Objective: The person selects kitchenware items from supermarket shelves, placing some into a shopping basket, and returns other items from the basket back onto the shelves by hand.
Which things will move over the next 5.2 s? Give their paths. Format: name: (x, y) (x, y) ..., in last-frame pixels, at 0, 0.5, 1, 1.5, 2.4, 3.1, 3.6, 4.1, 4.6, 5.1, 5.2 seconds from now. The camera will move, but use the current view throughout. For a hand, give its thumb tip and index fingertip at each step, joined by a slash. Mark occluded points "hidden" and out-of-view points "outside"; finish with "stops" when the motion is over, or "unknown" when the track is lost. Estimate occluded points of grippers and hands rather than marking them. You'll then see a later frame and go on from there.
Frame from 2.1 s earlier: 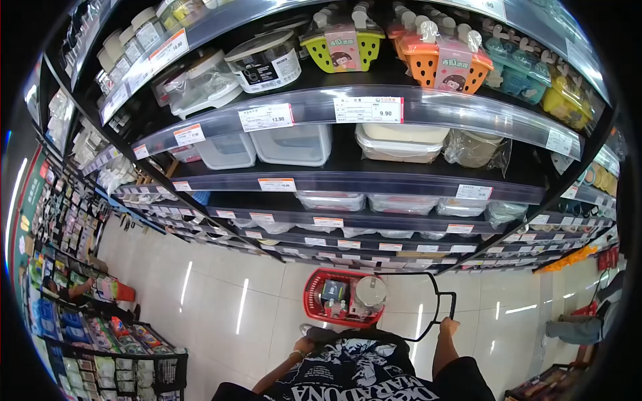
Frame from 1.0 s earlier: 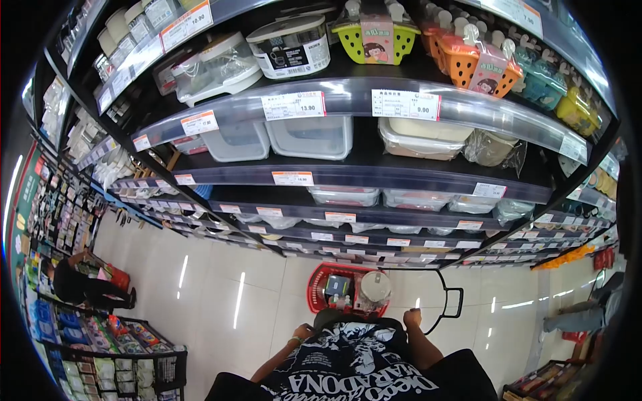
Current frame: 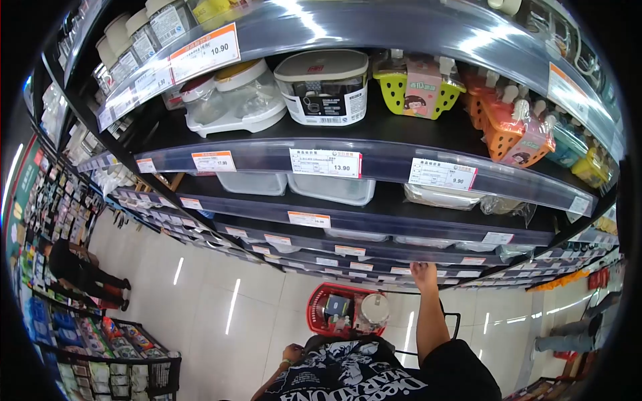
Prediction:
bubble-wrapped round bowl: (414, 262) (417, 264) (414, 265) (406, 293) (324, 320) (316, 324) (341, 348) (361, 350) (353, 327) (330, 332) (332, 330)
left hand: (303, 350)/(302, 348) (304, 346)/(304, 344) (303, 349)/(304, 347) (303, 351)/(303, 348) (291, 314)/(305, 308) (278, 312)/(295, 309) (318, 356)/(324, 338) (359, 359)/(364, 345) (340, 318)/(351, 315) (326, 324)/(343, 322) (330, 323)/(347, 321)
right hand: (428, 255)/(424, 253) (428, 261)/(426, 256) (429, 265)/(425, 261) (415, 316)/(410, 304) (337, 337)/(335, 322) (319, 323)/(312, 316) (341, 332)/(329, 323) (372, 341)/(359, 334) (377, 331)/(365, 329) (369, 343)/(365, 343) (372, 341)/(367, 342)

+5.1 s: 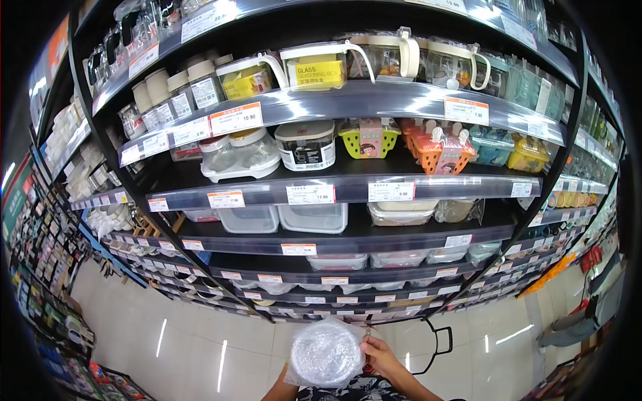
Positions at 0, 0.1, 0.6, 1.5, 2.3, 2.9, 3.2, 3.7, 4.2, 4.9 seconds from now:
bubble-wrapped round bowl: (327, 353) (329, 351) (339, 343) (347, 358) (337, 360) (332, 356) (336, 347) (349, 343) (330, 333) (329, 328)
left hand: (323, 333)/(337, 332) (326, 331)/(341, 329) (312, 329)/(324, 325) (332, 338)/(347, 335) (336, 344)/(346, 336) (329, 332)/(341, 329) (306, 330)/(322, 327) (297, 317)/(321, 310) (300, 334)/(317, 331) (309, 355)/(309, 320)
right hand: (364, 344)/(360, 346) (366, 342)/(362, 345) (381, 329)/(366, 331) (385, 343)/(378, 351) (382, 334)/(373, 326) (365, 333)/(358, 322) (365, 344)/(368, 325) (386, 331)/(367, 330) (379, 349)/(364, 331) (364, 339)/(338, 342)

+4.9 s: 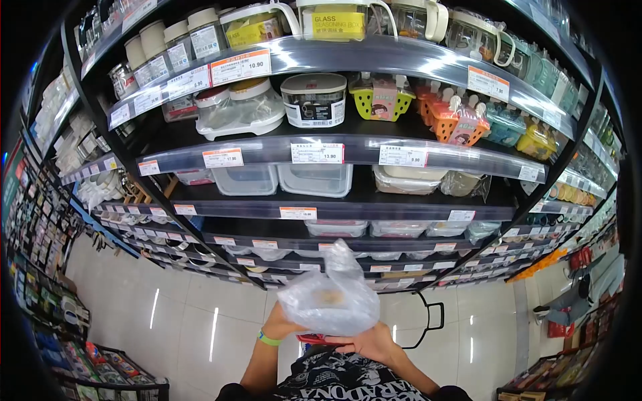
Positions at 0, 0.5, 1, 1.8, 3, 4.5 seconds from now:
bubble-wrapped round bowl: (330, 299) (334, 315) (332, 317) (332, 318) (339, 312) (339, 320)
left hand: (309, 328)/(309, 290) (311, 308)/(315, 285) (283, 298)/(308, 284) (298, 309)/(316, 294) (301, 311)/(319, 303) (290, 304)/(316, 297)
right hand: (366, 312)/(339, 314) (379, 322)/(372, 298) (373, 325)/(359, 304) (372, 319)/(354, 310) (401, 301)/(373, 295) (371, 310)/(364, 297)

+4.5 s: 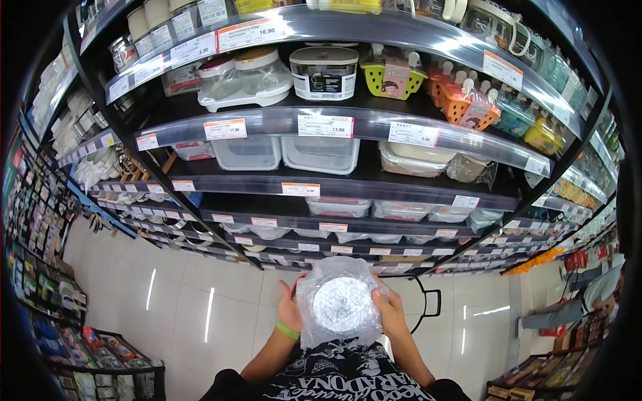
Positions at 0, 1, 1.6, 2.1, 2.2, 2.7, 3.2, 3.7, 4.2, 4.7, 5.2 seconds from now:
bubble-wrapped round bowl: (340, 302) (335, 316) (334, 317) (332, 314) (332, 313) (333, 317) (330, 317) (327, 317) (330, 315) (334, 315) (329, 314)
left hand: (290, 284)/(317, 278) (318, 292)/(335, 287) (328, 295)/(340, 287) (324, 290)/(337, 283) (325, 289)/(338, 283) (328, 297)/(337, 289) unknown
right hand: (374, 292)/(367, 279) (379, 300)/(382, 280) (363, 316)/(363, 305) (348, 308)/(364, 278) (349, 301)/(362, 277) (355, 289)/(364, 284) (345, 305)/(345, 293) (343, 320)/(346, 316) (343, 318)/(348, 296) (374, 304)/(374, 276) (340, 309)/(351, 278)

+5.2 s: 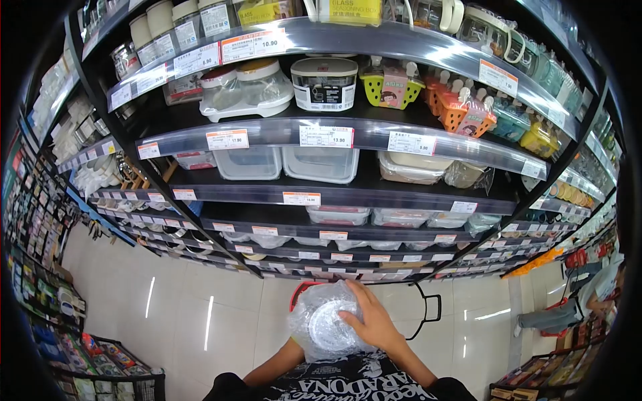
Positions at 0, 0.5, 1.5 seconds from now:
right hand: (343, 315)/(353, 284) (339, 319)/(348, 284) (330, 341)/(335, 303)

